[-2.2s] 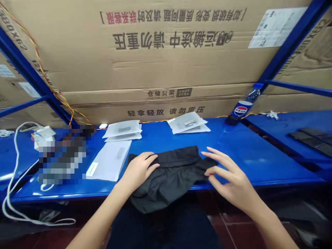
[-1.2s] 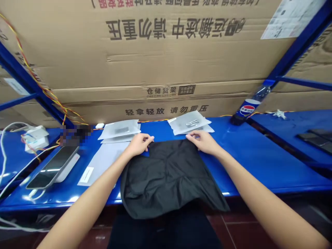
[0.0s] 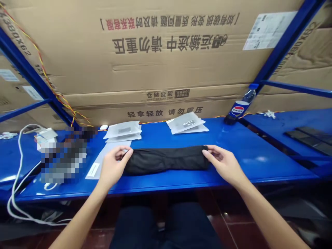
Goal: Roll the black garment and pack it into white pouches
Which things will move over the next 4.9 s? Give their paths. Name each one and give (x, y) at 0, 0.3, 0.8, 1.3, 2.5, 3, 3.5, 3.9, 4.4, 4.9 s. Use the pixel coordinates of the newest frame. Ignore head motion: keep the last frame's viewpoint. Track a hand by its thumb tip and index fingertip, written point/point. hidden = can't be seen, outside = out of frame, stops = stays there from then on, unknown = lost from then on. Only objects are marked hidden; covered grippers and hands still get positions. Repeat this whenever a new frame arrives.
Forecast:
black garment: (167, 160) (169, 161) (161, 167) (173, 166) (198, 168) (157, 182) (152, 173) (149, 168) hidden hidden
white translucent pouch: (105, 156) (105, 156) (105, 156) (105, 156) (137, 168) (148, 161) (148, 159) (150, 158) (148, 163) (149, 164)
left hand: (131, 152)/(131, 153) (143, 159)/(151, 157) (156, 175)/(162, 172) (156, 180)/(160, 177) (131, 182)/(144, 175) (142, 184)/(160, 160) (141, 175)/(158, 163) (138, 178)/(146, 169) (137, 181)/(141, 172) (137, 184)/(142, 180)
right hand: (203, 152)/(201, 151) (191, 153)/(196, 154) (168, 156)/(170, 152) (191, 156)/(199, 162) (192, 174)/(192, 160) (161, 173)/(152, 164) (149, 162)/(143, 161) (151, 164)/(144, 158) (151, 182)/(146, 175) (149, 185)/(144, 183)

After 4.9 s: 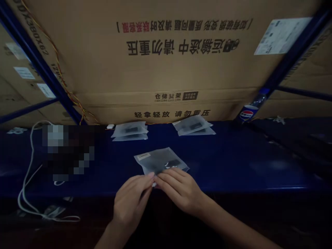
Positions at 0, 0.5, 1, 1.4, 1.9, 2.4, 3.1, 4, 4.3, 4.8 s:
white translucent pouch: (162, 163) (163, 165) (153, 162) (155, 140) (165, 127) stops
white translucent pouch: (130, 128) (130, 128) (130, 128) (130, 128) (130, 128) (136, 160) (163, 161) (169, 172) (162, 171) (129, 166)
left hand: (148, 182)/(153, 178) (150, 188)/(158, 179) (129, 174)/(127, 171) (139, 165)/(137, 160) (139, 165)/(142, 164) (150, 179)/(155, 174) (139, 176)/(144, 176) (158, 162)/(159, 166) (148, 157)/(146, 166) (123, 159)/(121, 155)
right hand: (160, 184)/(155, 182) (162, 191)/(155, 189) (183, 161)/(179, 164) (169, 139)/(156, 135) (151, 134)/(147, 129) (159, 169)/(155, 172) (193, 168)/(187, 169) (169, 159)/(170, 161) (162, 161)/(167, 161) (173, 170)/(184, 155)

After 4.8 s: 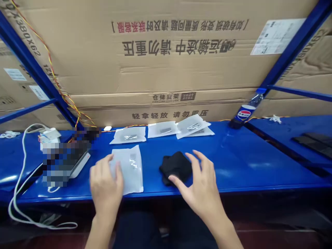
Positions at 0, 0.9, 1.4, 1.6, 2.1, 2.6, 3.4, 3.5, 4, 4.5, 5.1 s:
black garment: (175, 168) (175, 164) (172, 160) (172, 159) (173, 173) (169, 167) (169, 182) (169, 176) (170, 172) (170, 168) (171, 162)
white translucent pouch: (127, 169) (107, 162) stops
left hand: (120, 163)/(118, 158) (154, 170)/(160, 155) (146, 156)/(147, 155) (142, 158)/(145, 158) (151, 190)/(155, 186) (159, 183)/(158, 182) (156, 152)/(154, 155) (158, 146)/(154, 148) (157, 142)/(153, 143) (150, 199)/(151, 186) (141, 152)/(144, 149)
right hand: (172, 173)/(183, 158) (192, 159)/(191, 154) (193, 148)/(197, 149) (198, 146)/(199, 147) (217, 189)/(221, 199) (212, 181)/(211, 184) (193, 148)/(193, 152) (188, 137)/(190, 143) (185, 138)/(187, 139) (210, 185)/(201, 166) (197, 154)/(200, 152)

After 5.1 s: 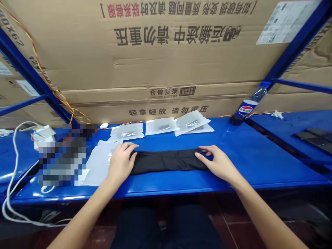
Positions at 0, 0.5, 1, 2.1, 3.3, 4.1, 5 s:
black garment: (169, 160) (179, 162) (163, 167) (160, 176) hidden (170, 179) hidden
white translucent pouch: (100, 162) (100, 162) (100, 162) (101, 161) (150, 162) (159, 176) (151, 159)
left hand: (137, 151)/(140, 148) (157, 174)/(162, 170) (146, 177)/(150, 175) (112, 170)/(116, 169) (143, 179)/(163, 169) (139, 190)/(143, 178) (136, 175)/(137, 173)
right hand: (195, 152)/(198, 149) (198, 141)/(202, 136) (182, 160)/(192, 166) (158, 197)/(151, 172) (155, 168)/(148, 165) (169, 194)/(163, 189) (166, 155)/(151, 150)

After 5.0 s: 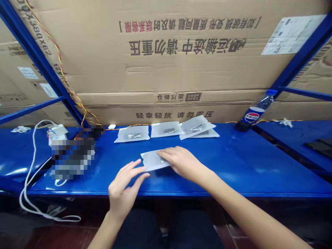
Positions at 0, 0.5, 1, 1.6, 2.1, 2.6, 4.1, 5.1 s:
white translucent pouch: (157, 159) (167, 125) (169, 129) stops
white translucent pouch: (133, 133) (133, 133) (135, 157) (160, 164) (167, 166) (170, 165) (121, 164) (107, 161)
left hand: (143, 173)/(144, 171) (139, 167)/(141, 166) (145, 174)/(148, 165) (143, 180)/(148, 180) (155, 184)/(156, 180) (172, 180)/(169, 189) (117, 157)/(115, 156) (148, 165)/(147, 154)
right hand: (171, 157)/(157, 151) (152, 140)/(148, 136) (154, 165)/(148, 165) (190, 168)/(182, 167) (196, 169)/(192, 161) (189, 179)/(183, 179) (167, 172)/(173, 161) (208, 160)/(213, 153)

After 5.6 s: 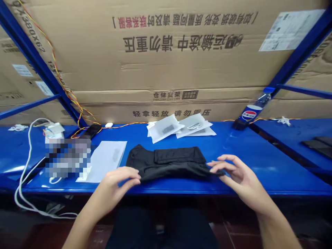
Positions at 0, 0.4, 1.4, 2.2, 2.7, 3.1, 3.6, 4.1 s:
black garment: (169, 163) (171, 171) (166, 171) (166, 171) (163, 170) (164, 174) (168, 165) (183, 161)
left hand: (138, 179)/(139, 180) (158, 165)/(157, 164) (156, 142)/(152, 143) (156, 141)/(153, 142) (154, 148)/(151, 149) (135, 205)/(146, 195) (136, 157)/(140, 152) (159, 173)/(165, 172)
right hand: (215, 172)/(215, 165) (196, 163)/(193, 160) (181, 140)/(183, 137) (180, 139)/(186, 141) (191, 144)/(191, 143) (210, 196)/(201, 184) (196, 158)/(197, 155) (207, 146)/(212, 142)

